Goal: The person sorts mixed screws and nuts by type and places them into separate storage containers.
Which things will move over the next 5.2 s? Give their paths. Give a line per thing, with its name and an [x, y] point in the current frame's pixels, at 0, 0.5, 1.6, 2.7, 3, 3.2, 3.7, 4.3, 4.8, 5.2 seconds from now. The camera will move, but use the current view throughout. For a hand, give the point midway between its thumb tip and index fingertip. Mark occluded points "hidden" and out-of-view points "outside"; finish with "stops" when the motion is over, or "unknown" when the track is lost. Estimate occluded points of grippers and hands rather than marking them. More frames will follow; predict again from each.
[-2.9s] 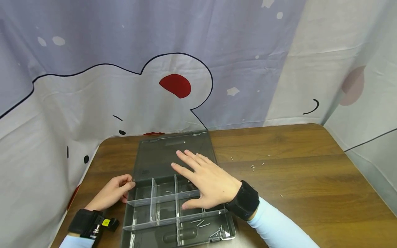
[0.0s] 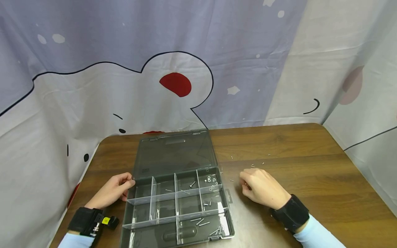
thin silver screw: [241, 183] [199, 170] hidden hidden hidden hidden hidden hidden hidden hidden
small silver screw: [281, 195] [281, 195] [281, 195] hidden hidden hidden [279, 194] [258, 189] hidden hidden
right hand: [243, 183] [204, 171] [152, 184] [234, 177] [261, 189] [270, 194] [275, 196] [260, 189] [220, 185] [199, 191]

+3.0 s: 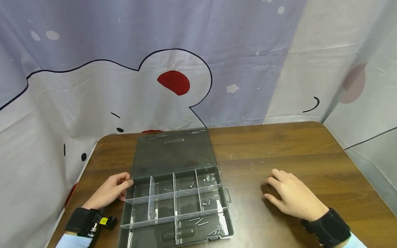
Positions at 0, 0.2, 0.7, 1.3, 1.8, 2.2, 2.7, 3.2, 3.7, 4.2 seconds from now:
small silver screw: hidden hidden [279, 194] [257, 189] hidden hidden hidden hidden hidden hidden
right hand: [260, 188] [270, 194] [274, 195] [260, 188] [219, 185] [197, 191] [193, 195] [190, 196] [176, 201] [196, 186]

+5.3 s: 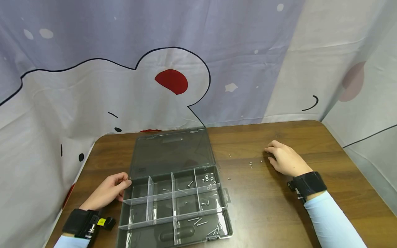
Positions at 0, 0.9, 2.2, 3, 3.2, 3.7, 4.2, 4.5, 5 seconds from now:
right hand: [263, 153] [271, 160] [219, 174] [174, 198] [170, 203] [201, 185] [242, 171] [254, 167] [261, 169]

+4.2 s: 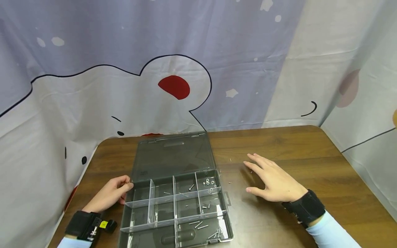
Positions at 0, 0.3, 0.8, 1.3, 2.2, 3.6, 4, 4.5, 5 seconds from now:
right hand: [242, 174] [255, 171] [261, 172] [265, 176] [221, 181] [180, 201] [213, 176] [243, 163] [246, 166]

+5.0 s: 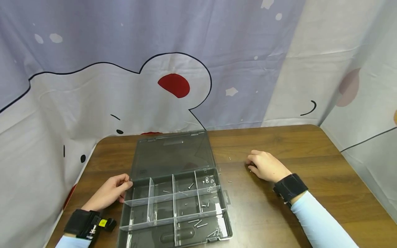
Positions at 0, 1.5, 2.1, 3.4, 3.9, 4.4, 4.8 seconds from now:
right hand: [245, 165] [244, 166] [245, 168] [191, 196] [182, 202] [220, 177] [241, 171]

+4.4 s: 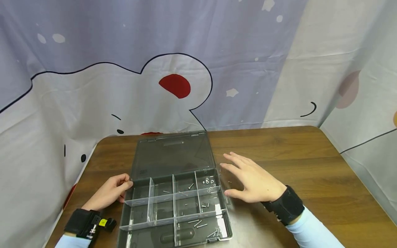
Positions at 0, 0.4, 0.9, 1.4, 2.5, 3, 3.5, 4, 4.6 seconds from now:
right hand: [220, 177] [241, 172] [248, 171] [250, 171] [199, 191] [180, 200] [191, 194] [227, 171] [249, 174]

